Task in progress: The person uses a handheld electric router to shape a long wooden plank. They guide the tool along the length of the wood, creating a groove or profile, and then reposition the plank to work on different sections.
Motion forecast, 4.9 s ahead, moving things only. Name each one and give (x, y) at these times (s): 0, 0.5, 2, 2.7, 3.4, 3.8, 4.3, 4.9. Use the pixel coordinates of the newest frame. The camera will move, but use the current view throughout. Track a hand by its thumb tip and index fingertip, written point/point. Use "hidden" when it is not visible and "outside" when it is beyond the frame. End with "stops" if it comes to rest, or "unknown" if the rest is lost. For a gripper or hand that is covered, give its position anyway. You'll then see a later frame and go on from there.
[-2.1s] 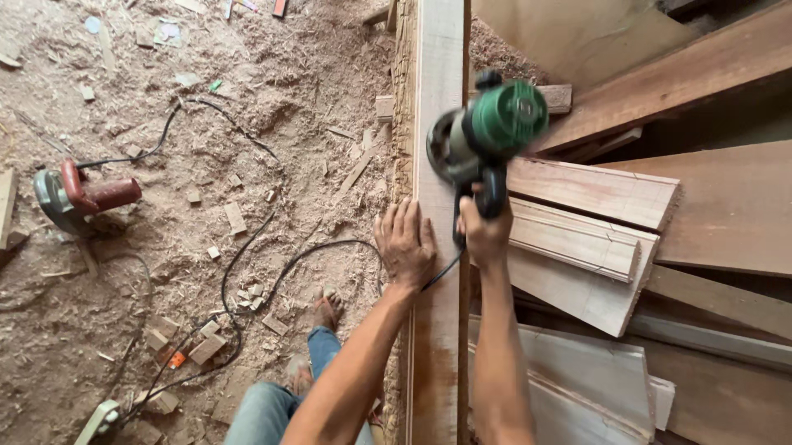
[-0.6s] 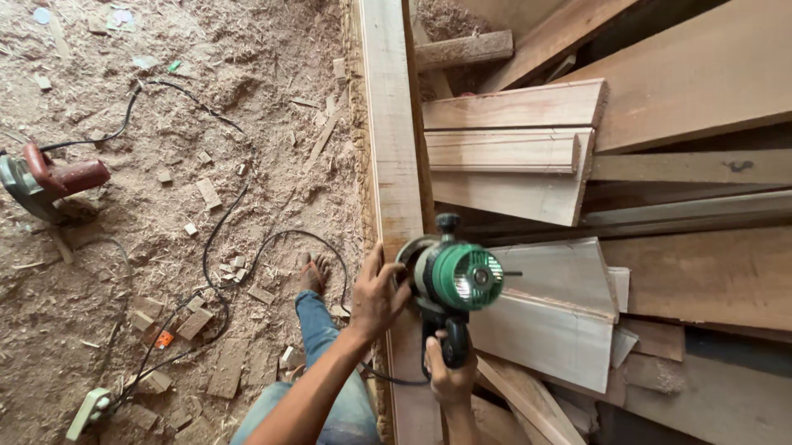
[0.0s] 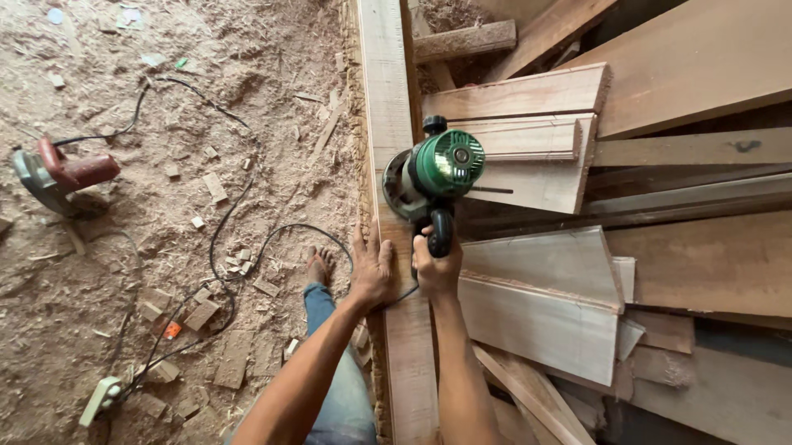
green electric router: (433, 177) (430, 117) (457, 314) (461, 390) (450, 316) (449, 280) (438, 179) (435, 277)
left hand: (388, 246)/(374, 219) (388, 246)/(373, 220) (417, 313)/(408, 302) (416, 394)/(407, 380) (407, 318)/(383, 290) (406, 282)/(401, 257) (402, 196)/(399, 187) (398, 291)/(389, 277)
right hand: (417, 238)/(425, 231) (414, 176)/(420, 168) (436, 378)/(444, 365) (442, 444)/(447, 436) (428, 377)/(437, 367) (426, 342)/(434, 334) (430, 249)/(440, 229) (428, 353)/(438, 339)

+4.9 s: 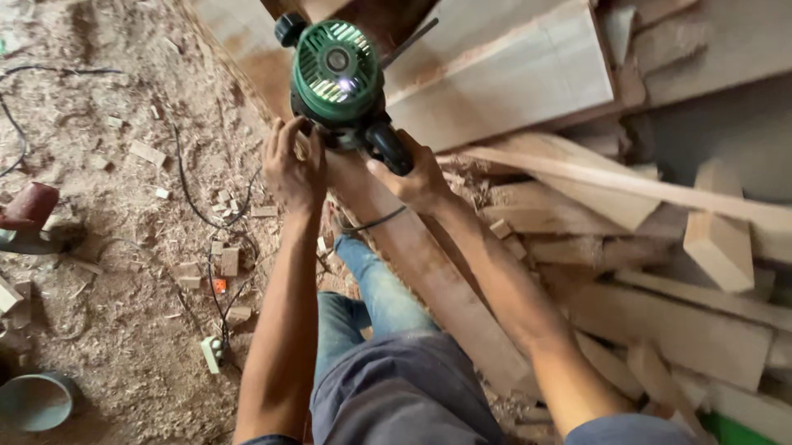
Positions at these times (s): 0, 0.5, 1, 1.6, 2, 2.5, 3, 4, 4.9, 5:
green electric router: (338, 84) (409, 178) (441, 211) (491, 288) (485, 285) (460, 240) (430, 203) (409, 168) (515, 297) (523, 307)
left hand: (318, 126)/(302, 118) (382, 209)/(368, 203) (400, 234)/(395, 229) (443, 310)/(441, 298) (440, 308)/(436, 298) (427, 295)/(409, 278) (426, 291)/(417, 278) (378, 278)/(382, 261) (418, 248)/(365, 244) (418, 247)/(361, 248)
right hand: (373, 165)/(379, 147) (436, 249)/(441, 233) (462, 281)/(467, 265) (502, 340)/(507, 330) (496, 337)/(501, 330) (476, 302)/(478, 290) (447, 266)/(450, 256) (431, 234)/(433, 218) (520, 356)/(524, 345) (528, 366)/(532, 356)

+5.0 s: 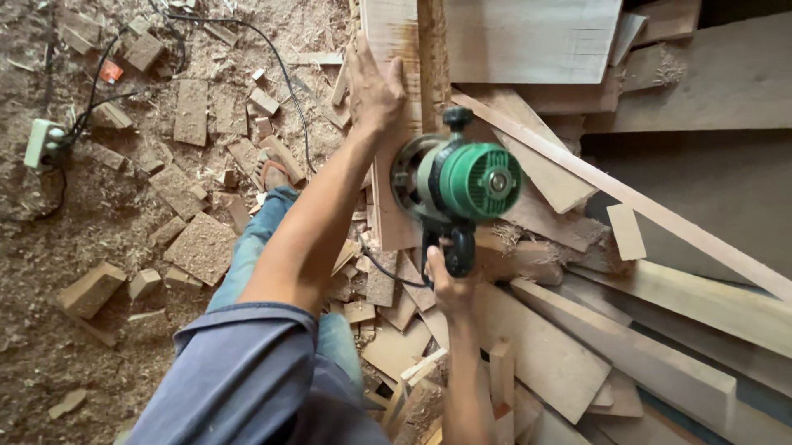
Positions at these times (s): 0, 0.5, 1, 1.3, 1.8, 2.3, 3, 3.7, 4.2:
green electric router: (459, 185) (460, 253) (458, 228) (454, 195) (451, 146) (449, 13) outside outside outside
black router power cord: (295, 99) (295, 99) (295, 99) (295, 99) (295, 99) (411, 241) (294, 177) (258, 102) (254, 27)
left hand: (407, 36)/outside (401, 34)/outside (404, 29)/outside (403, 30)/outside (392, 35)/outside (379, 270)/(385, 254) (174, 186)/(172, 178) outside outside
right hand: (431, 252)/(440, 243) (432, 312)/(439, 303) (430, 288)/(438, 281) (422, 258)/(431, 252) (419, 216)/(427, 208) (425, 102)/(436, 95) outside outside outside

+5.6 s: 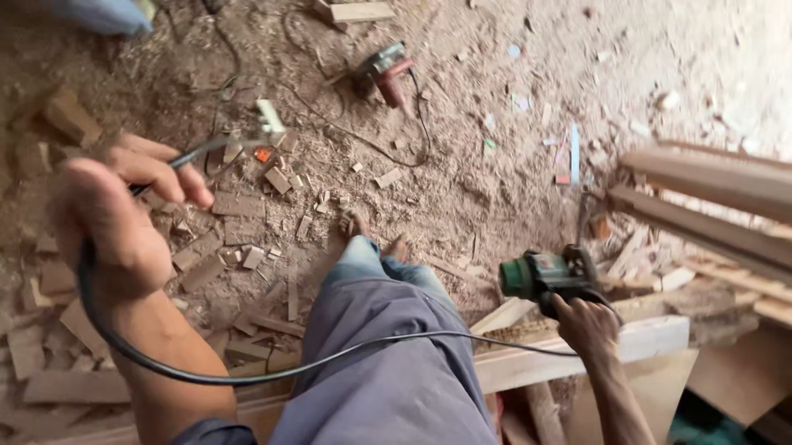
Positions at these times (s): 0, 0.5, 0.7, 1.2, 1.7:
green electric router: (547, 277) (501, 250) (504, 251) (518, 264) (524, 260)
black router power cord: (210, 379) (261, 437) (269, 441) (295, 369) (288, 301)
left hand: (91, 179)/(176, 201) (225, 213)/(258, 216) (234, 221)/(266, 221) (214, 163)/(252, 174) (247, 154)/(262, 181)
right hand: (567, 312)/(553, 302) (513, 266)/(502, 256) (514, 267)/(504, 257) (524, 276)/(515, 271) (531, 279)/(522, 272)

